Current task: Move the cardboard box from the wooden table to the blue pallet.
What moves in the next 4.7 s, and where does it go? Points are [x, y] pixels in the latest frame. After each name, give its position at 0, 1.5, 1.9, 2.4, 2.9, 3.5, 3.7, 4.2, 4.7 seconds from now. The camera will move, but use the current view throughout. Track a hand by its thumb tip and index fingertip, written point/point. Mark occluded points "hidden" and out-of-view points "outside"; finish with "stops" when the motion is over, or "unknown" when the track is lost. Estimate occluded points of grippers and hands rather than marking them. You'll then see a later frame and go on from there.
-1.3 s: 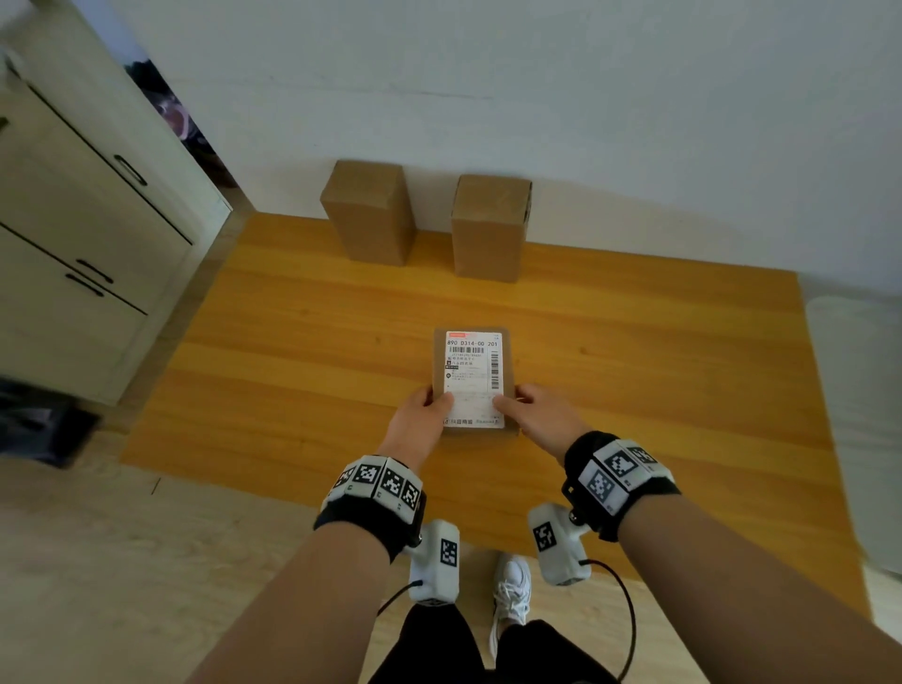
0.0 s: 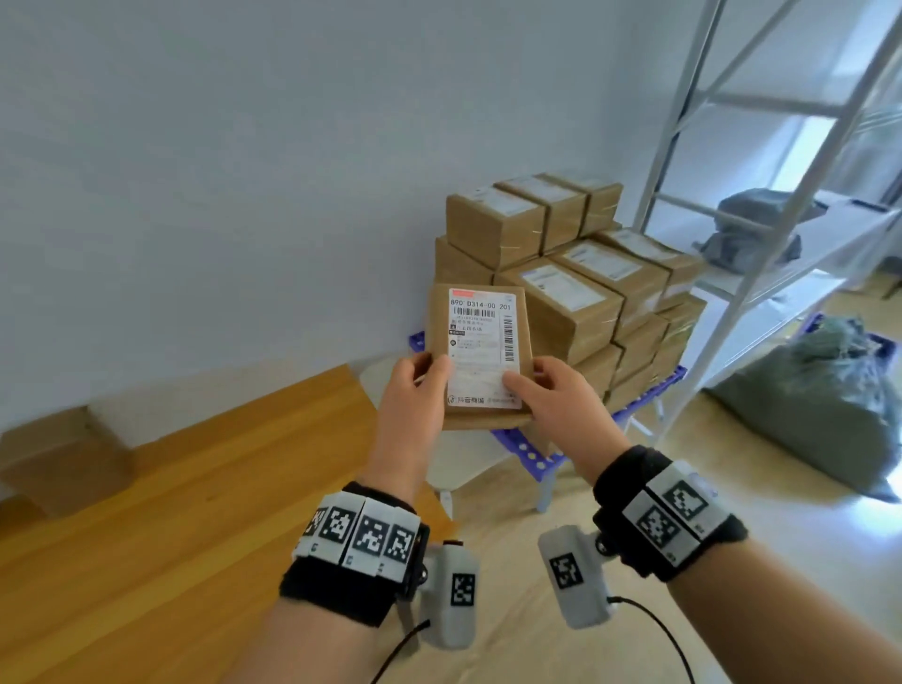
cardboard box with red-marked label: [479, 354] [567, 249] [566, 247] [553, 248] stops
left hand: [448, 353]/[447, 354] [603, 224]/[563, 235] [601, 227]/[563, 239] [543, 243]/[495, 239] [199, 450]/[138, 441] outside outside outside outside
right hand: [506, 366]/[507, 366] [605, 235]/[586, 244] [611, 234]/[586, 238] [610, 170]/[595, 150] [317, 338]/[306, 310] [81, 478]/[96, 447] [63, 446]/[81, 424] [51, 449]/[83, 424] [68, 429]/[83, 444]

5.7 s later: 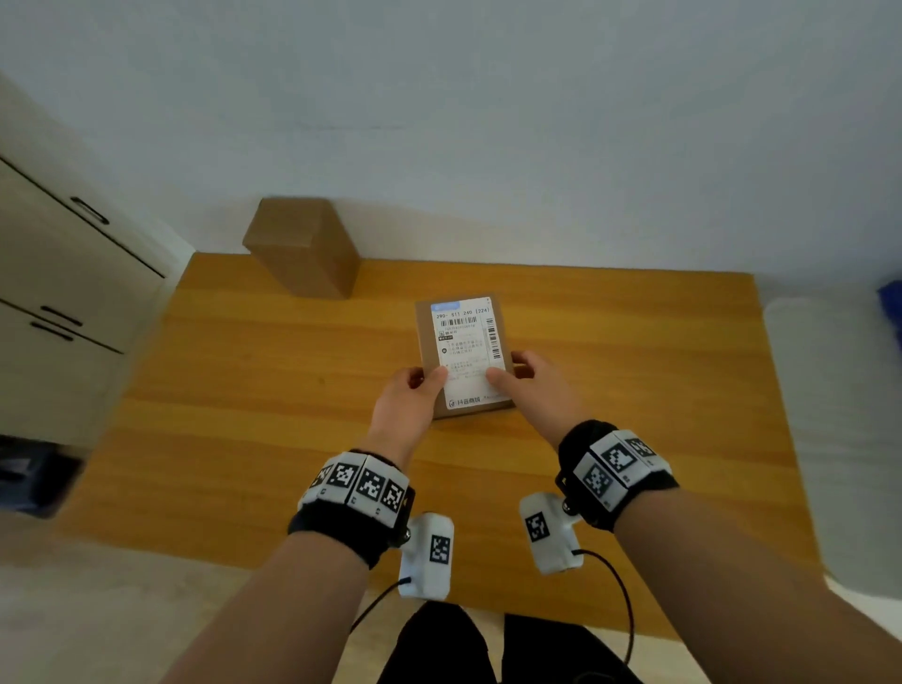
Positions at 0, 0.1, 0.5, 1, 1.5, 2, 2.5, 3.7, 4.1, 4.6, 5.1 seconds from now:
cardboard box with blue-marked label: [465, 355] [489, 355] [591, 424] outside hidden hidden hidden hidden hidden hidden hidden
left hand: [441, 363]/[429, 368] [461, 363]/[445, 364] [557, 464]/[536, 437] outside unknown
right hand: [488, 367]/[504, 356] [511, 373]/[528, 359] [632, 499]/[654, 463] outside unknown

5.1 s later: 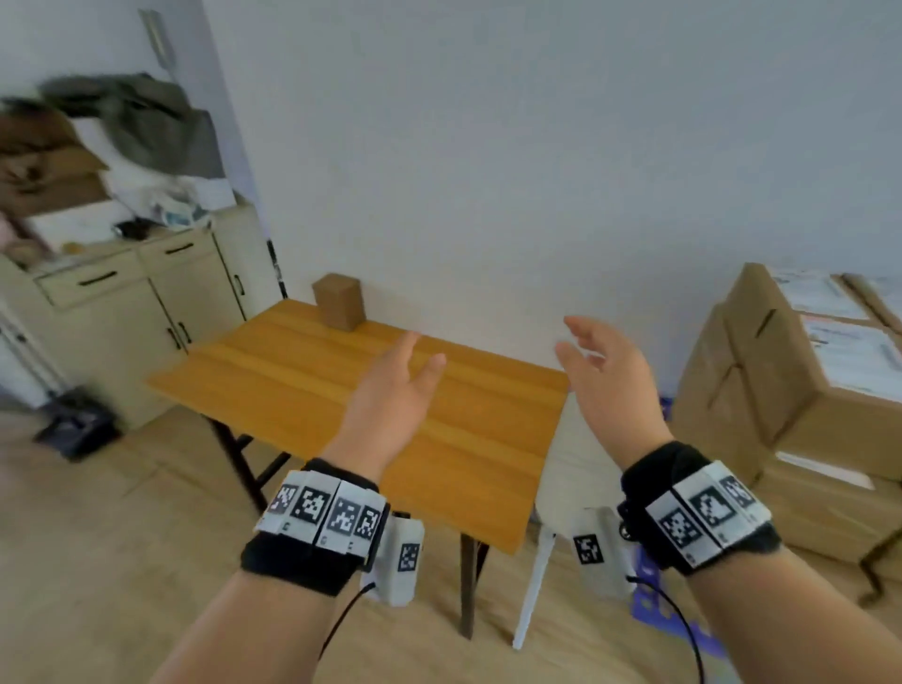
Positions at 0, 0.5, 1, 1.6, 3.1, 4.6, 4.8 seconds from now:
cardboard box with blue-marked label: [340, 302] [340, 302] [340, 302] [340, 302] [359, 380] [588, 508] [718, 628]
left hand: [444, 350]/[422, 322] [273, 351]/[269, 335] [275, 296]/[275, 285] [297, 278]/[299, 272] [331, 352]/[330, 361] [515, 456]/[528, 438] [630, 568]/[637, 535]
right hand: [563, 340]/[564, 316] [355, 349]/[369, 331] [330, 298]/[339, 291] [336, 288]/[351, 284] [366, 351]/[369, 372] [538, 501]/[581, 524] [680, 652]/[734, 675]

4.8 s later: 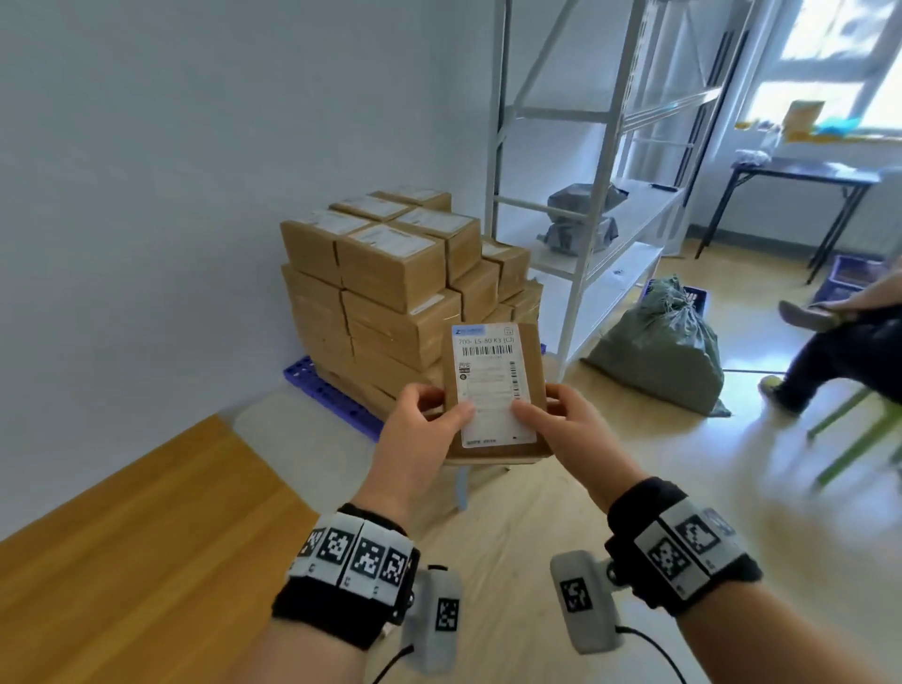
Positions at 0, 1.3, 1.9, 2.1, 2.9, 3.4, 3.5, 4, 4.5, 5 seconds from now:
cardboard box with blue-marked label: [495, 391] [540, 198] [504, 213] [507, 209] [479, 225] [480, 222] stops
left hand: [470, 399]/[449, 389] [550, 199]/[528, 194] [523, 203]/[493, 193] [519, 198]/[500, 185] [487, 209]/[469, 213] [476, 207]/[452, 203] [459, 209]/[428, 209] [452, 219]/[413, 219] [450, 220]/[411, 220] [435, 187]/[396, 191]
right hand: [517, 398]/[524, 387] [560, 191]/[553, 196] [517, 199]/[509, 213] [518, 193]/[517, 211] [511, 197]/[492, 226] [505, 188]/[490, 215] [507, 188]/[493, 210] [493, 193]/[484, 201] [488, 198]/[483, 205] [483, 156]/[469, 152]

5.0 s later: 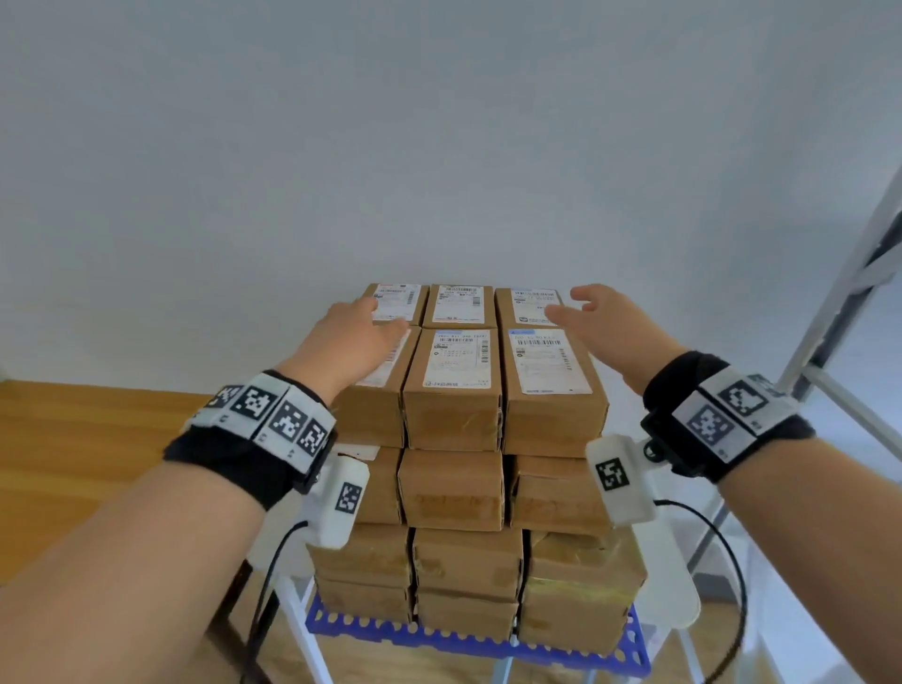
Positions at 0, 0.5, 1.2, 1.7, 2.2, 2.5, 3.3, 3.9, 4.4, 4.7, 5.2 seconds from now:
left hand: [407, 317]/[383, 301] [394, 246]/[375, 243] [399, 295]/[377, 295] [406, 290]/[386, 287] [431, 262]/[425, 264] [426, 261]/[415, 242] [337, 476]/[295, 435] [342, 490]/[284, 453] [354, 536]/[296, 535] [354, 537]/[310, 532] [356, 565]/[296, 546]
right hand: [549, 303]/[570, 287] [500, 260]/[529, 252] [515, 300]/[539, 312] [515, 294]/[541, 306] [496, 246]/[533, 243] [518, 285]/[524, 259] [600, 476]/[631, 455] [590, 497]/[616, 469] [604, 582]/[629, 561] [608, 595]/[618, 556] [610, 591]/[646, 560]

